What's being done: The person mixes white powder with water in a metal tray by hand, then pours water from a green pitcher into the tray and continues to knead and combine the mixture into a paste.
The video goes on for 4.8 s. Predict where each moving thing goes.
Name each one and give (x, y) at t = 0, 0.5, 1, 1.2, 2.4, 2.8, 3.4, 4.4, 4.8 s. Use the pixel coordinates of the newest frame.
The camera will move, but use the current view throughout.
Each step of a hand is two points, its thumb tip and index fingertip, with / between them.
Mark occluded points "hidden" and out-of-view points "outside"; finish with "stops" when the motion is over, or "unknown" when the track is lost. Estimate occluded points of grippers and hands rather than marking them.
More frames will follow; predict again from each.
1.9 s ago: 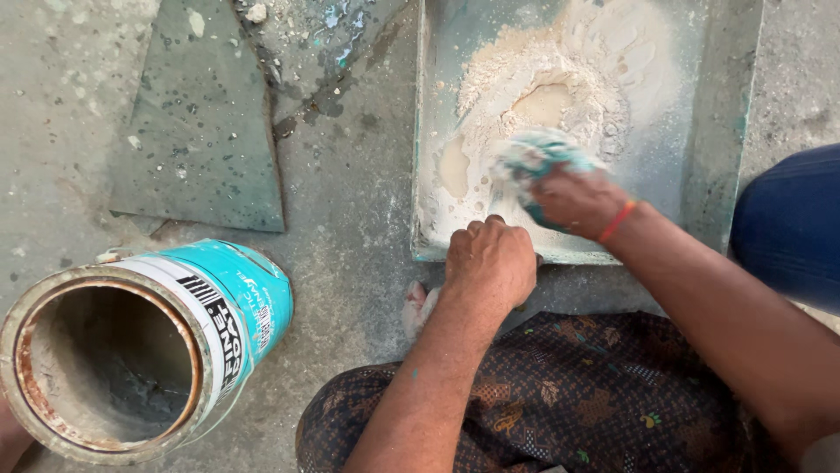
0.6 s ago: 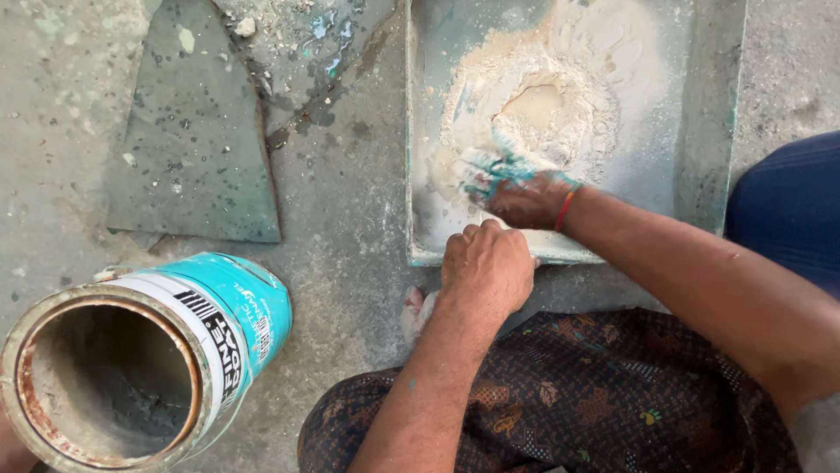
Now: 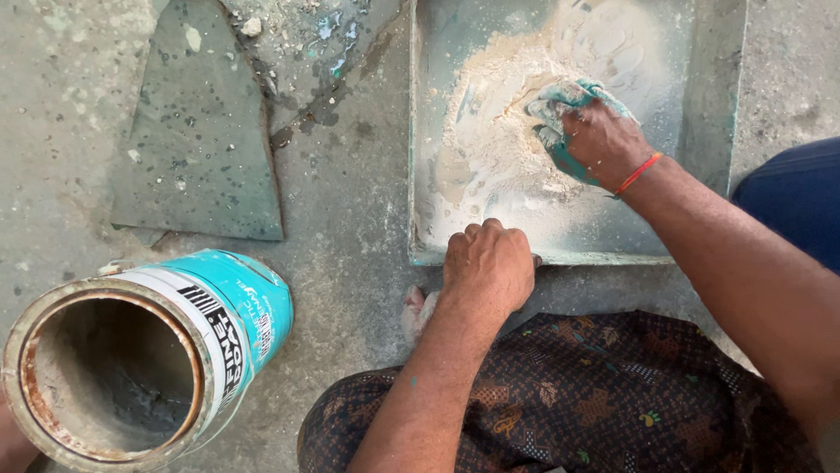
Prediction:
right hand: (558, 141)/(566, 124) (585, 154)/(597, 140) (569, 132)/(565, 124) (561, 133)/(553, 123) (574, 122)/(577, 123) (564, 138)/(564, 139) (570, 108)/(587, 99) (570, 126)/(581, 120) (565, 105)/(564, 101)

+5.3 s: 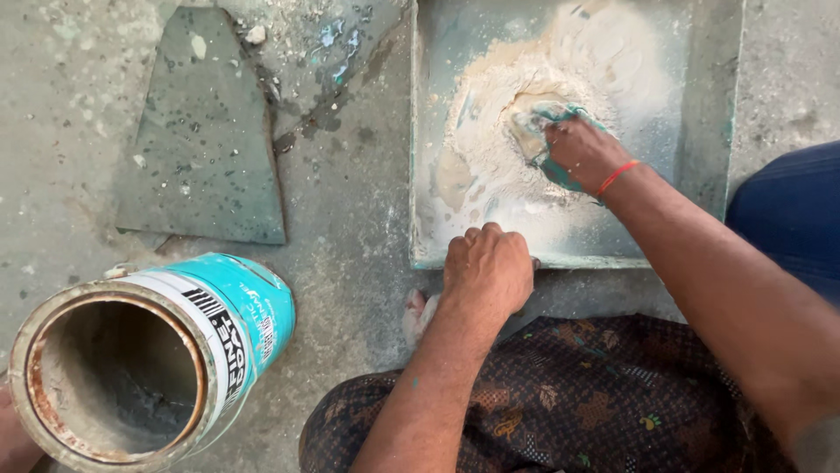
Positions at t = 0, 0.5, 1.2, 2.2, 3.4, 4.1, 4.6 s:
white powder and paste mixture: (530, 122) (531, 120) (527, 121) (537, 124) (535, 122) (512, 134) (527, 123)
left hand: (522, 269)/(505, 262) (512, 269)/(504, 261) (521, 268)/(508, 264) (530, 267)/(505, 260) (527, 266)/(512, 260) (527, 264)/(523, 265) (524, 269)/(518, 266)
right hand: (558, 152)/(549, 135) (563, 129)/(583, 124) (556, 151)/(562, 145) (639, 137)/(657, 142) (640, 86)/(633, 88) (468, 75)/(485, 78) (572, 121)/(564, 112)

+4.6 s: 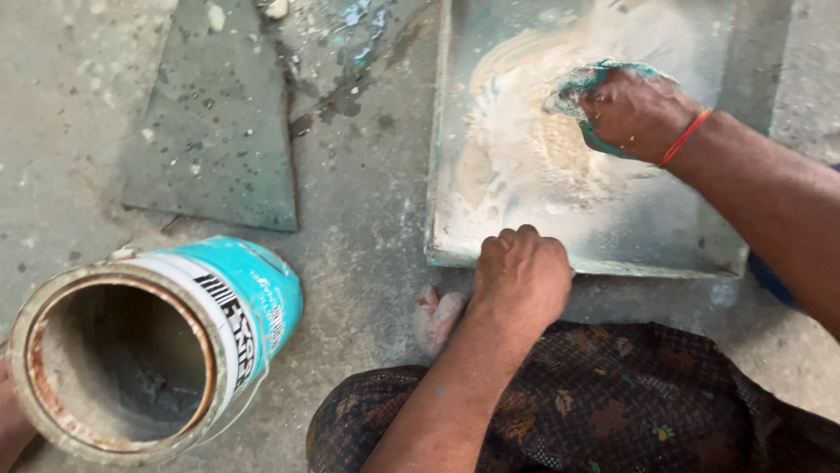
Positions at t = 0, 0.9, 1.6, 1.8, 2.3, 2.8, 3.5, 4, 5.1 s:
square metal tray: (606, 102) (607, 109) (609, 112) (609, 113) (609, 112) (613, 118) stops
left hand: (547, 274)/(539, 270) (540, 270)/(531, 266) (540, 271)/(532, 265) (540, 270)/(532, 264) (560, 275)/(533, 267) (550, 271)/(532, 265) (547, 269)/(530, 262) (558, 274)/(531, 263) (441, 200)/(421, 172)
right hand: (603, 121)/(593, 112) (581, 147)/(577, 139) (542, 129)/(565, 107) (511, 154)/(528, 121) (597, 183)/(582, 169) (544, 153)/(546, 135) (545, 116)/(563, 110) (579, 196)/(565, 165) (571, 196)/(552, 176)

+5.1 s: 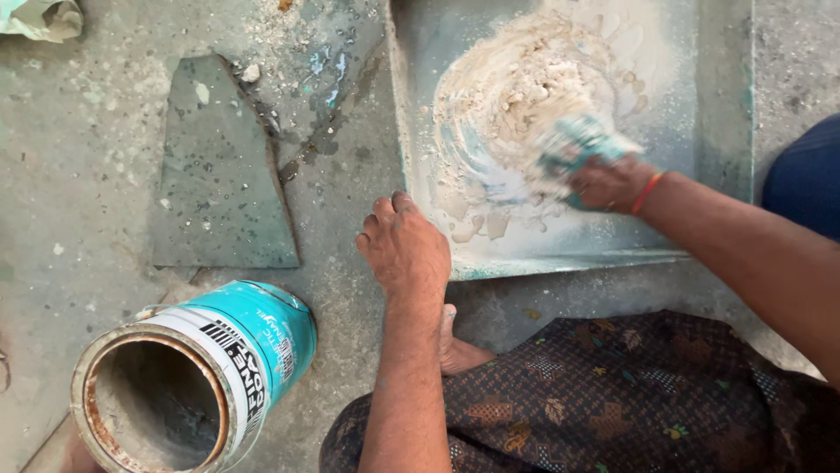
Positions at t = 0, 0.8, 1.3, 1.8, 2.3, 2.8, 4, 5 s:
square metal tray: (571, 116) (560, 101) (571, 104) (575, 108) (570, 104) (570, 114) (580, 110) (574, 108)
white powder and paste mixture: (535, 101) (525, 93) (540, 108) (533, 109) (527, 107) (512, 126) (551, 140) (546, 123)
left hand: (416, 220)/(395, 195) (419, 227)/(400, 195) (444, 247)/(414, 212) (441, 242)/(413, 210) (435, 221)/(412, 195) (432, 225)/(410, 201) (430, 219)/(407, 192) (429, 218)/(406, 190)
right hand: (561, 187)/(539, 169) (540, 148)/(548, 149) (589, 144)/(597, 140) (567, 122)/(601, 103) (611, 100)/(633, 90) (548, 159)/(567, 142) (531, 235)/(531, 234) (625, 169)/(604, 164)

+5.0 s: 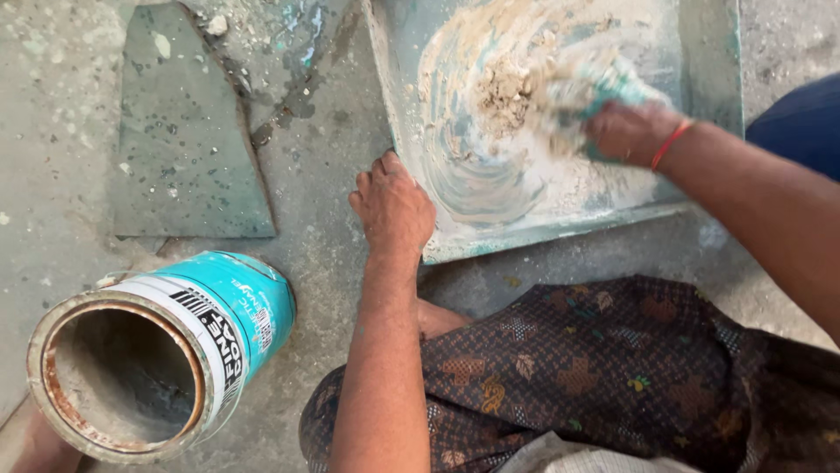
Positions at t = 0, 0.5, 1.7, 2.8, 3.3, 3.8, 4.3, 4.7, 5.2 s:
square metal tray: (558, 76) (552, 72) (557, 74) (564, 88) (550, 77) (540, 89) (558, 87) (549, 68) (534, 77)
white powder and paste mixture: (528, 96) (528, 94) (522, 99) (564, 127) (549, 101) (552, 100) (525, 132) (521, 118) (562, 91)
right hand: (603, 143)/(583, 139) (567, 170)/(567, 160) (512, 60)/(531, 44) (531, 177)/(533, 169) (570, 129)/(570, 125) (561, 81)/(596, 74) (507, 67)/(504, 62) (529, 134)/(550, 126) (609, 96)/(623, 88)

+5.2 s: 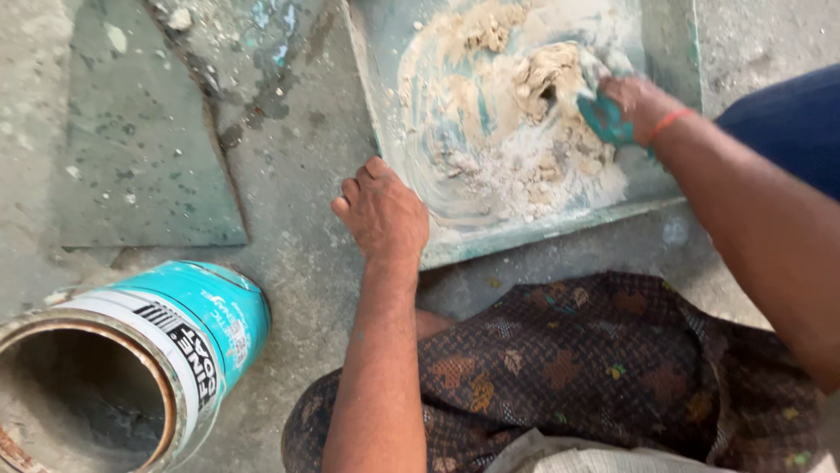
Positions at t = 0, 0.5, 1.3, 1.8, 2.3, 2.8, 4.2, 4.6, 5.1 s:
square metal tray: (522, 79) (528, 75) (532, 84) (545, 80) (535, 80) (549, 79) (532, 63) (525, 84) (529, 82)
white powder and paste mixture: (541, 95) (510, 82) (510, 86) (522, 74) (515, 71) (493, 82) (515, 50) (503, 62) (448, 72)
left hand: (397, 187)/(375, 169) (399, 184)/(380, 166) (399, 188)/(379, 168) (403, 189)/(377, 165) (396, 190)/(377, 172) (396, 181)/(379, 164) (370, 106)/(344, 81) (391, 178)/(361, 166) (388, 168)/(362, 154)
right hand: (586, 100)/(599, 93) (552, 117)/(556, 107) (533, 149)/(546, 139) (489, 192)/(480, 184) (540, 70)/(575, 62) (447, 144)/(449, 136) (511, 120)/(521, 114) (553, 117)/(572, 114) (491, 109)/(487, 101)

